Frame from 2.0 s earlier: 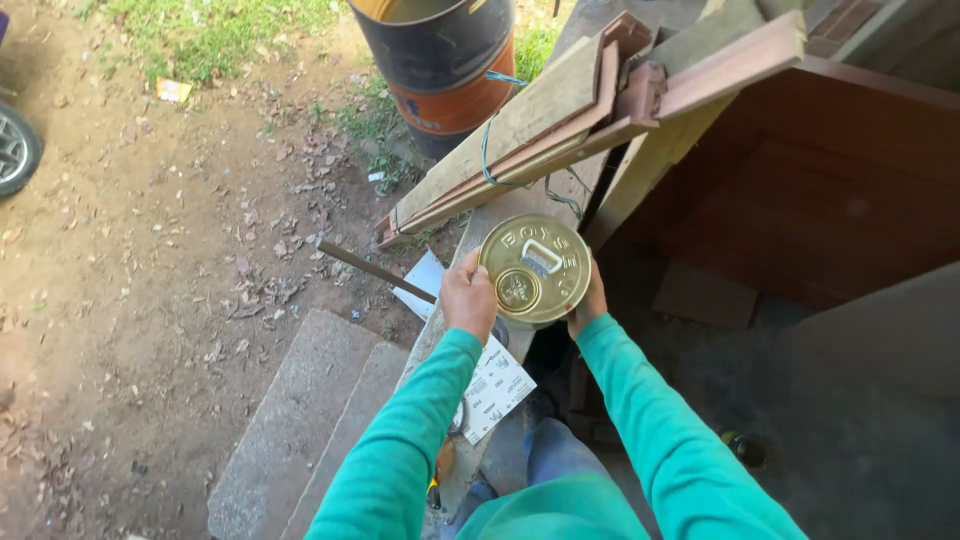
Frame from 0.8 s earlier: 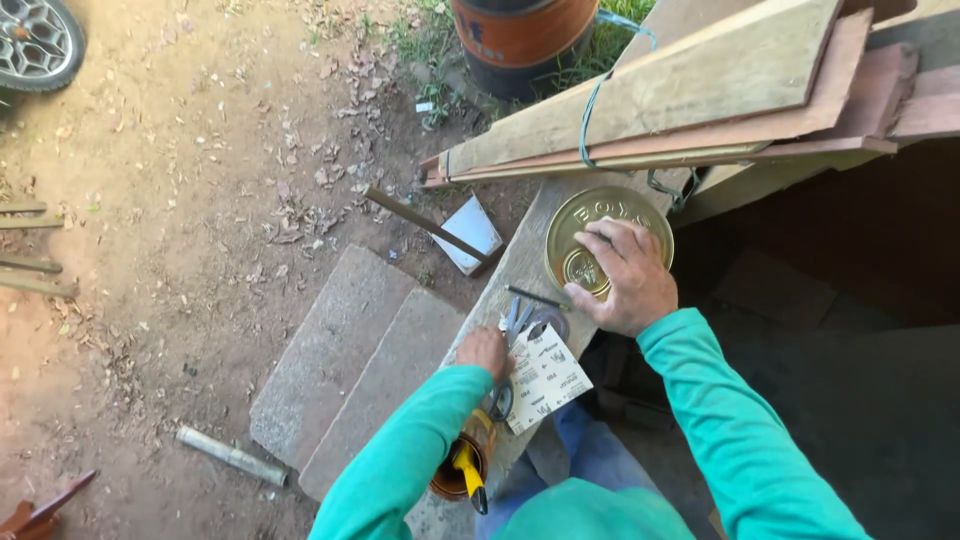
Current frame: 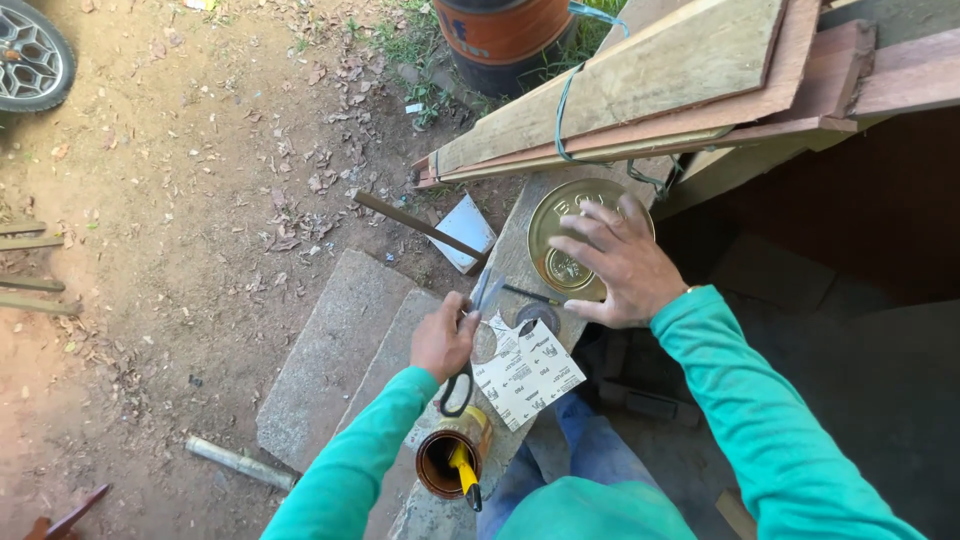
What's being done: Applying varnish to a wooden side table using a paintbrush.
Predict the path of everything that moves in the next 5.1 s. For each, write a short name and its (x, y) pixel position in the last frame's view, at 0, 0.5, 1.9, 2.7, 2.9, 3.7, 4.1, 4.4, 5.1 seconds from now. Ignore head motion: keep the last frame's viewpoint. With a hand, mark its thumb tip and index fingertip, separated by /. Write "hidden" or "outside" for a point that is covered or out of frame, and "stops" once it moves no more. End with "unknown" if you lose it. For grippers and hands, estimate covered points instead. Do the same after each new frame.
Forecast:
small round metal cap: (566, 264) (566, 264) (565, 271) (568, 260) (583, 239) (534, 321) (519, 317) stops
black-handled scissors: (470, 337) (502, 359) (498, 346) (505, 342) (512, 346) (493, 352) stops
left hand: (479, 324)/(473, 316) (529, 324)/(519, 324) (520, 349)/(512, 345) (531, 350)/(520, 337) (521, 345)/(511, 334) (476, 361)/(473, 363) (612, 276)/(599, 269) (613, 233)/(618, 217) (621, 224)/(605, 216)
right hand: (567, 298)/(554, 244) (560, 303)/(555, 221) (568, 284)/(561, 252) (574, 270)/(579, 258) (590, 242)/(597, 238) (559, 316)/(554, 321) (588, 329)/(585, 320) (650, 369)/(643, 354) (711, 398)/(707, 389)

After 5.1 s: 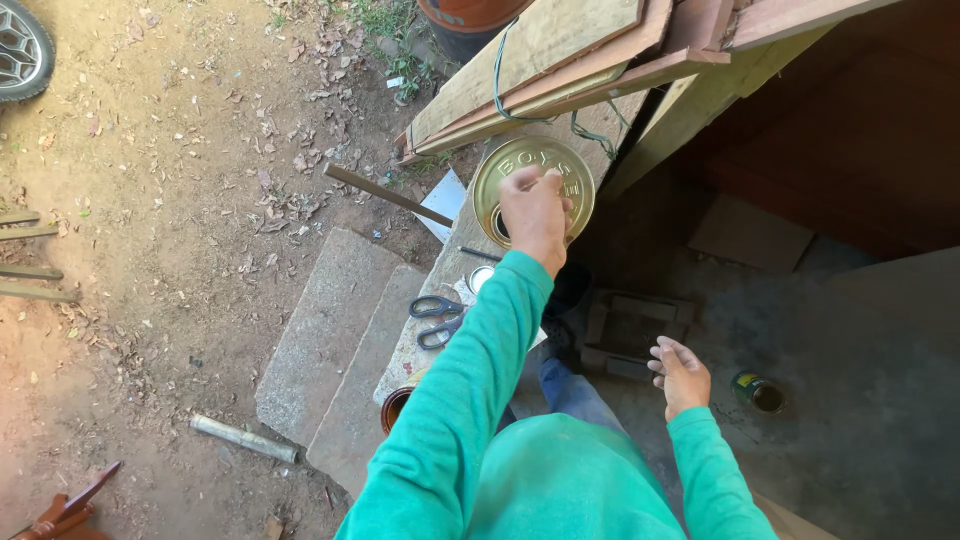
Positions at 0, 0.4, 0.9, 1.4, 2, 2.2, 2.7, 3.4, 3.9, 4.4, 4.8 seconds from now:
large green can with gold top: (533, 195) (548, 201) (594, 313) (526, 415) (483, 384) (501, 378) (482, 457) (466, 492) (448, 490) (440, 491) (434, 493)
yellow-handled paintbrush: (424, 419) (424, 419) (424, 419) (424, 419) (424, 419) (424, 419) (424, 419) (386, 421) (411, 380) (436, 362) (420, 369)
left hand: (560, 178)/(548, 171) (563, 189)/(560, 187) (604, 368)/(593, 334) (498, 493)/(486, 446) (489, 460)/(442, 408) (470, 429)/(458, 419) (514, 501)/(502, 479) (497, 539)/(486, 510) (476, 535)/(466, 503) (466, 539)/(453, 502) outside/(449, 506)
right hand: (666, 350)/(664, 342) (673, 337)/(668, 328) (637, 317)/(628, 298) (636, 425)/(623, 402) (573, 370)/(563, 356) (576, 364)/(567, 349) (493, 345)/(474, 322) (401, 431)/(375, 431) (430, 354)/(426, 341) (465, 318)/(466, 319) (452, 320)/(450, 317)

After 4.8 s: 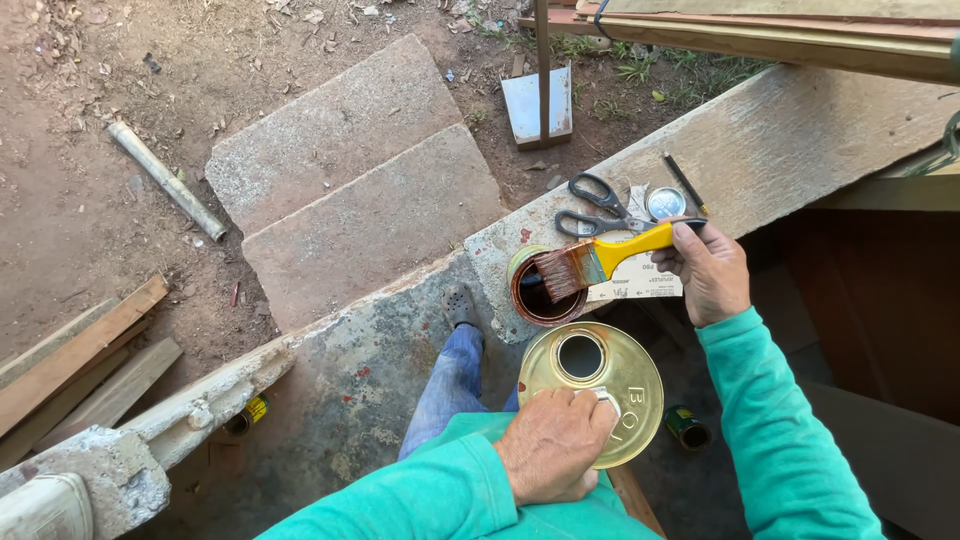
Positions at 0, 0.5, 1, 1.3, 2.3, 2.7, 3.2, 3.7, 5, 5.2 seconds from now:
large green can with gold top: (591, 393) (580, 399) (565, 403) (562, 407) (550, 408) (575, 418) (602, 394) (628, 401) (649, 419) (650, 421)
yellow-handled paintbrush: (609, 258) (603, 249) (616, 248) (650, 228) (652, 171) stops
left hand: (586, 457)/(601, 413) (583, 469)/(590, 429) (574, 474)/(580, 429) (571, 474)/(577, 432) (556, 477)/(559, 434) (578, 484)/(576, 443) (627, 477)/(611, 419) (638, 442)/(615, 380) (621, 416)/(604, 361) (620, 415)/(603, 364)
right hand: (681, 231)/(667, 225) (666, 206)/(650, 208) (686, 198)/(657, 205) (719, 207)/(686, 211) (683, 221)/(690, 222) (650, 362)/(632, 363) (691, 448)/(670, 443) (732, 460)/(706, 460) (766, 475)/(738, 478) (769, 475)/(737, 476)

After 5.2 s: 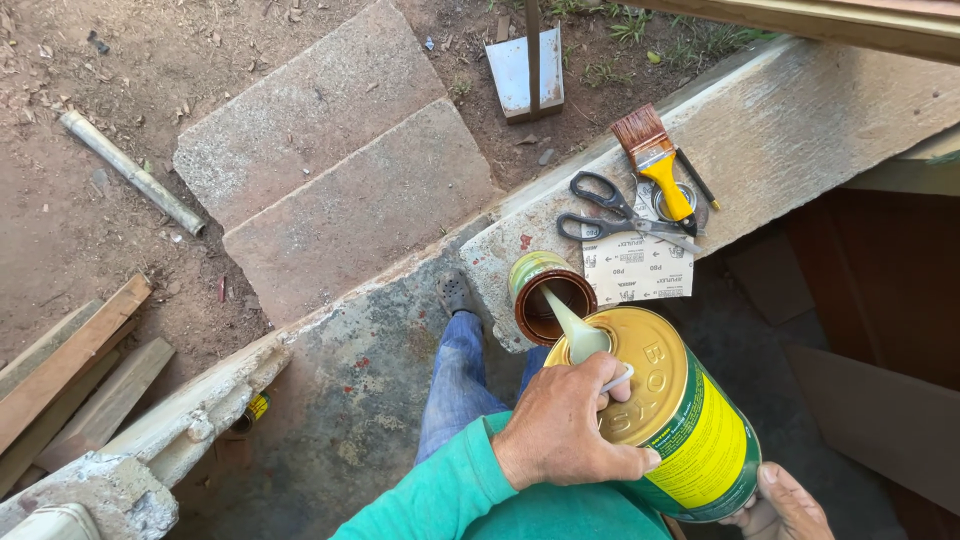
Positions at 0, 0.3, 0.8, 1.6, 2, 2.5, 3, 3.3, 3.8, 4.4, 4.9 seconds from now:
large green can with gold top: (654, 411) (655, 409) (634, 396) (748, 335) (816, 189) (798, 165) (846, 171) (835, 190) stops
yellow-handled paintbrush: (658, 168) (658, 168) (658, 168) (658, 168) (658, 168) (658, 168) (655, 172) (682, 151) (604, 335) (557, 315) (552, 304)
left hand: (640, 462)/(618, 399) (639, 463)/(616, 401) (643, 475)/(619, 410) (856, 433)/(894, 405) (891, 266)/(955, 234) (852, 253)/(949, 198) (665, 190)/(673, 187) (680, 178)/(697, 170) (611, 344)/(610, 337) (570, 331)/(566, 315) (567, 324)/(561, 309)
right hand: (776, 470)/(744, 471) (776, 470)/(746, 472) (753, 454)/(720, 452) (901, 441)/(836, 379) outside outside (884, 202)/(928, 196) (894, 225)/(957, 191) (565, 365)/(603, 274) (538, 337)/(570, 262) (537, 338)/(569, 263)

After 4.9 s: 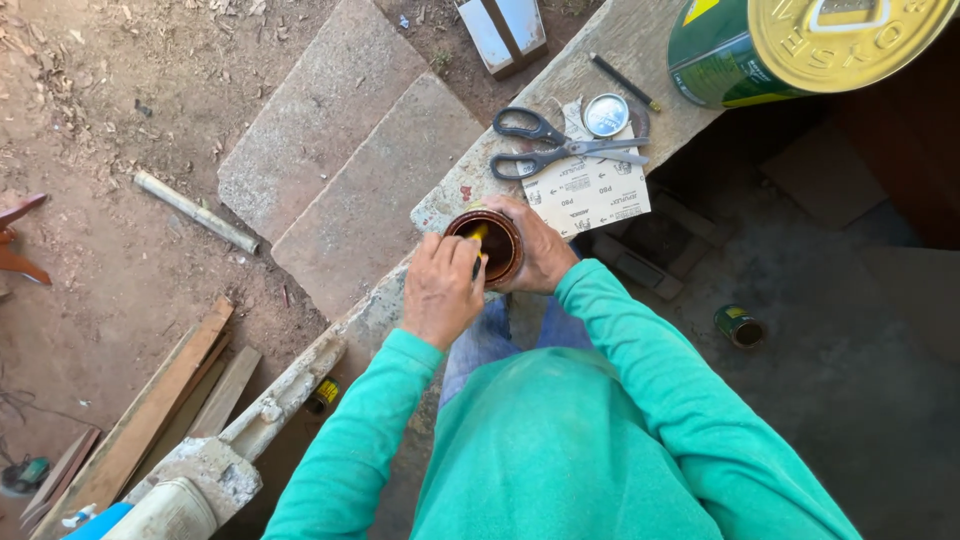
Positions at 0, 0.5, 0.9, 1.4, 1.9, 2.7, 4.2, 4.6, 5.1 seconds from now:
yellow-handled paintbrush: (475, 245) (497, 250) (498, 256) (480, 240) (503, 251) (484, 249) (495, 252) (447, 261) (441, 269)
left hand: (490, 260)/(481, 247) (501, 252)/(492, 237) (501, 258)/(492, 247) (492, 258)/(484, 249) (503, 255)/(496, 246) (496, 267)/(486, 261) (496, 255)/(488, 249) (442, 269)/(432, 264) (421, 280)/(414, 282)

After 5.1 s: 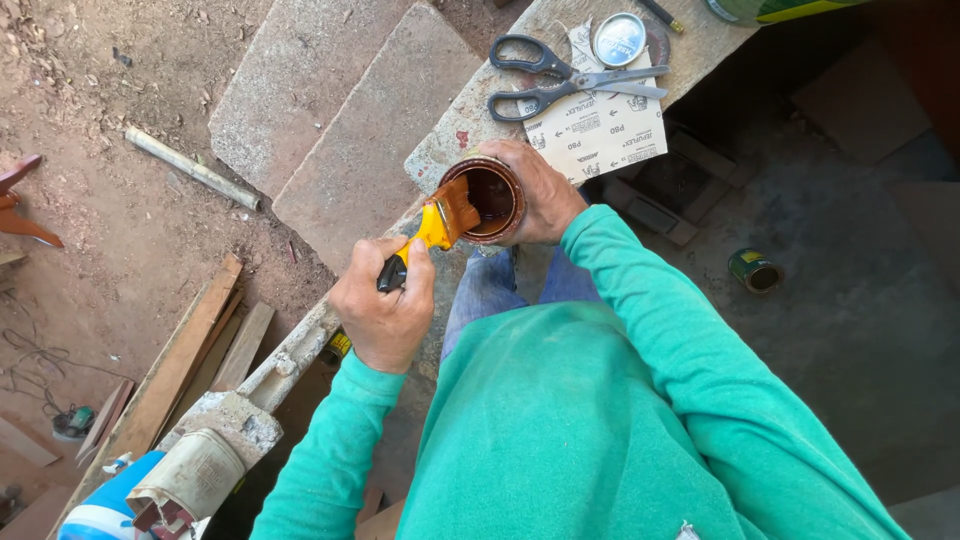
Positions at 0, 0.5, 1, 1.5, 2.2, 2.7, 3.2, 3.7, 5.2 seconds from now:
yellow-handled paintbrush: (432, 229) (414, 237) (456, 241) (440, 240) (459, 229) (450, 222) (412, 244) (440, 234) (538, 83)
left hand: (412, 242)/(403, 245) (393, 253)/(385, 256) (417, 278)/(442, 266) (406, 276)/(429, 264) (460, 265)/(453, 250) (446, 264)/(445, 258) (389, 269)/(385, 247) (436, 235)/(419, 250) (484, 160)/(478, 112)
right hand: (470, 237)/(478, 147) (463, 237)/(471, 144) (473, 244)/(472, 159) (475, 244)/(468, 173) (470, 241)/(478, 148) (470, 244)/(479, 149) (473, 243)/(480, 149) (473, 244)/(480, 153) (666, 135)/(730, 70)

